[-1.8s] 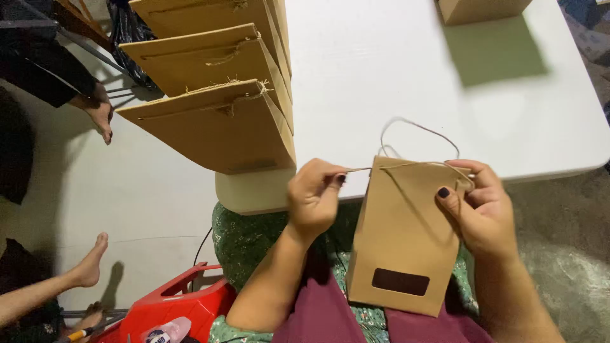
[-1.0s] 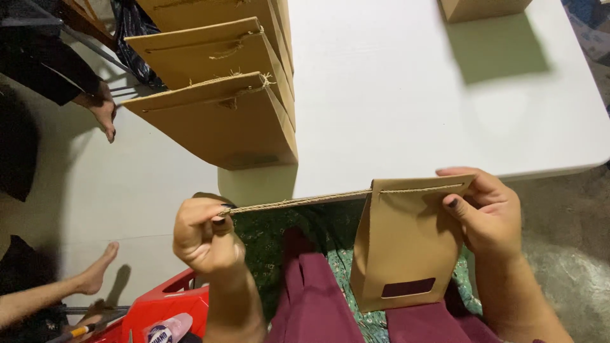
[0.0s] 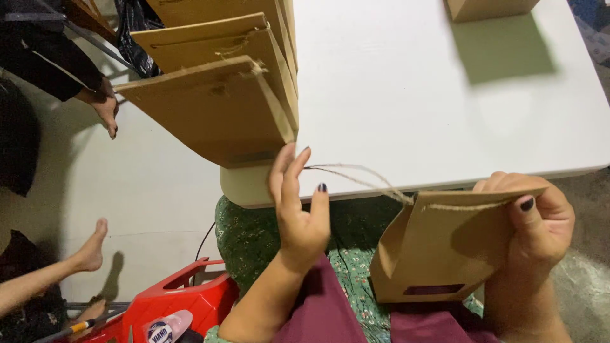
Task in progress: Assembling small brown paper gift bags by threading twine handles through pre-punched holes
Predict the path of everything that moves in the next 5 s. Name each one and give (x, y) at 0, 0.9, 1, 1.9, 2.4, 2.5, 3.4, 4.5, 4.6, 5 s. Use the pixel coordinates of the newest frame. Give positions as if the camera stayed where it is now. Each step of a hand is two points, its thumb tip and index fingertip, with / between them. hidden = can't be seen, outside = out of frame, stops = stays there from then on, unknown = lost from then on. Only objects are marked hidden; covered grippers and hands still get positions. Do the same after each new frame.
brown paper gift bag with twine: (446, 246) hidden hidden (420, 237) (393, 245) (393, 246) (395, 232) (395, 226) stops
brown paper gift bag with twine: (221, 112) (228, 115) (235, 119) (231, 117) stops
left hand: (316, 189)/(306, 155) (287, 164)/(182, 139) (289, 161)/(189, 140) (383, 201)/(384, 167) (351, 192)/(363, 185) (352, 191)/(364, 184) (366, 179)/(367, 167) (393, 161)/(398, 159) (390, 162)/(395, 160) (391, 168)/(389, 169)

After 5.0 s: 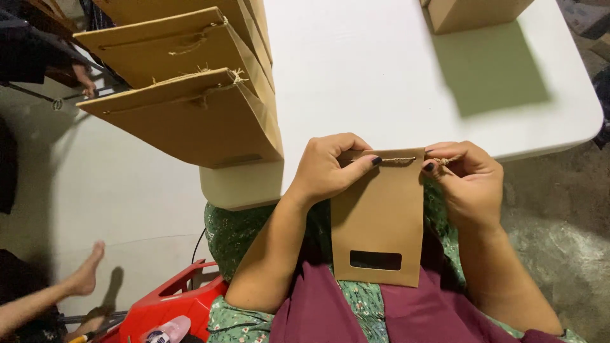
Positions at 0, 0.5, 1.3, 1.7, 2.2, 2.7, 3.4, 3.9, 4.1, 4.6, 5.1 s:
brown paper gift bag with twine: (378, 217) (383, 219) (382, 228) (378, 229) (374, 224) (373, 224) (378, 227) (377, 226) (376, 224) (370, 224) (359, 218)
left hand: (372, 159)/(371, 159) (370, 151)/(363, 164) (405, 159)/(403, 161) (401, 160)/(401, 161) (380, 167)/(377, 156) (380, 164)/(377, 160) (384, 168)/(387, 163) (385, 163)/(384, 154) (381, 164)/(375, 149) (333, 182)/(329, 170) (317, 251)/(305, 204)
right hand: (427, 162)/(432, 158) (444, 158)/(452, 157) (431, 165)/(441, 167) (434, 169)/(438, 171) (418, 163)/(413, 161) (405, 156)/(403, 152) (396, 183)/(397, 166) (417, 156)/(413, 150) (414, 154)/(416, 139) (405, 213)/(412, 169) (386, 245)/(388, 198)

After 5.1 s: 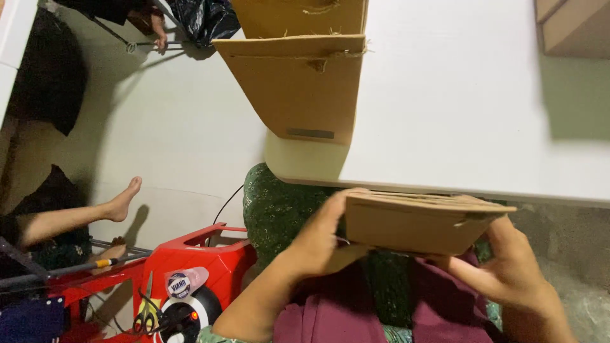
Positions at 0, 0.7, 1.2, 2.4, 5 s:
brown paper gift bag with twine: (417, 223) (299, 142) (303, 109) (310, 33) (303, 28)
brown paper gift bag with twine: (300, 90) (300, 90) (304, 37) outside hidden
brown paper gift bag with twine: (300, 17) (300, 17) outside hidden hidden
left hand: (369, 242)/(368, 194) (289, 169)/(269, 135) (299, 151)/(285, 124) (298, 99)/(290, 77) (402, 149)/(400, 135)
right hand: (435, 257)/(450, 212) (340, 174)/(360, 131) (342, 153)/(365, 111) (359, 94)/(368, 43) unknown

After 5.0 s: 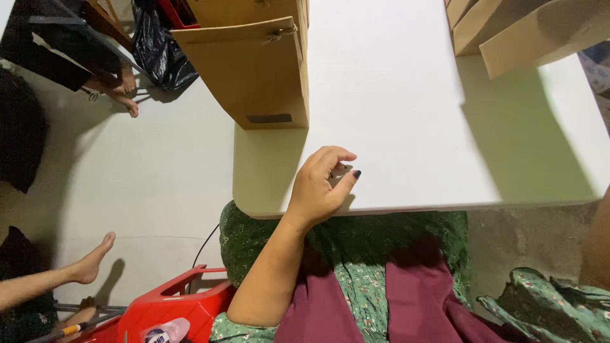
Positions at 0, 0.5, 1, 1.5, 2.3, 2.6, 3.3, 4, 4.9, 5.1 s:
brown paper gift bag with twine: hidden hidden (526, 134) (404, 226) (400, 238) (399, 239) (410, 256) (419, 229) (387, 246) (389, 249)
left hand: (357, 173)/(354, 161) (356, 174)/(354, 162) (356, 174)/(352, 162) (348, 176)/(352, 161) (276, 173)/(272, 175) (233, 179)/(231, 185) (334, 179)/(348, 176) (324, 180)/(316, 171) (332, 196)/(345, 201) (336, 201)/(346, 206)

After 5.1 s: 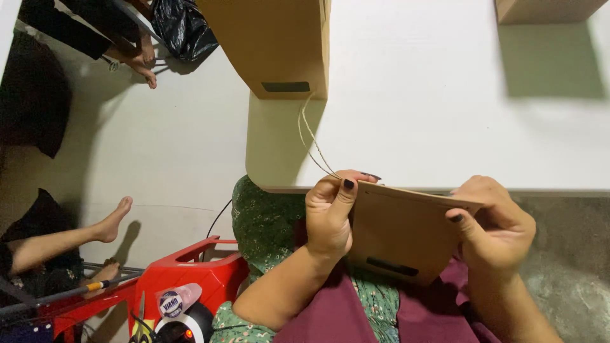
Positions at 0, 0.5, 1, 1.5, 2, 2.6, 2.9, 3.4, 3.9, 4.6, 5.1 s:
brown paper gift bag with twine: (405, 233) (439, 245) (454, 240) (446, 239) (459, 243) (470, 245) (452, 237) (424, 247) (415, 255) (406, 236) (403, 235)
left hand: (351, 179)/(362, 186) (318, 163)/(328, 164) (290, 159)/(310, 155) (248, 159)/(256, 154) (336, 174)/(351, 171) (295, 150)/(303, 157) (316, 172)/(321, 128) (372, 175)/(393, 179) (392, 190)/(403, 206) (376, 182)/(382, 173) (375, 182)/(378, 172)
right hand: (451, 209)/(453, 211) (497, 215)/(492, 214) (518, 195)/(512, 201) (505, 195)/(495, 189) (542, 200)/(525, 197) (558, 193)/(533, 214) (526, 176)/(518, 186) (483, 204)/(481, 219) (473, 227)/(444, 206) (466, 189)/(452, 175) (483, 198)/(480, 180)

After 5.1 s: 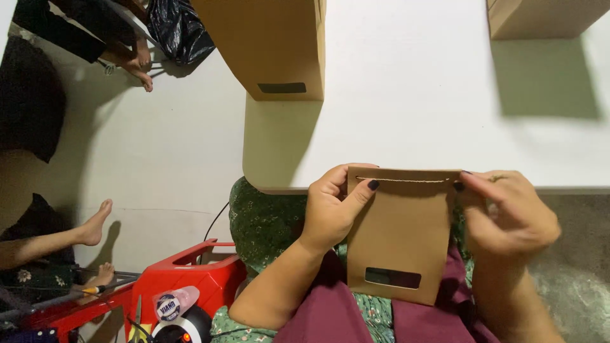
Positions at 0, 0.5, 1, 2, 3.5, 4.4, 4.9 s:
left hand: (371, 182)/(374, 171) (371, 176)/(372, 169) (377, 179)/(377, 175) (397, 177)/(396, 173) (399, 179)/(401, 169) (372, 174)/(375, 182) (356, 172)/(358, 179)
right hand: (478, 196)/(475, 178) (461, 189)/(473, 173) (463, 178)/(447, 165) (442, 170)/(442, 168) (453, 173)/(466, 162) (462, 180)/(483, 165) (428, 226)/(425, 204)

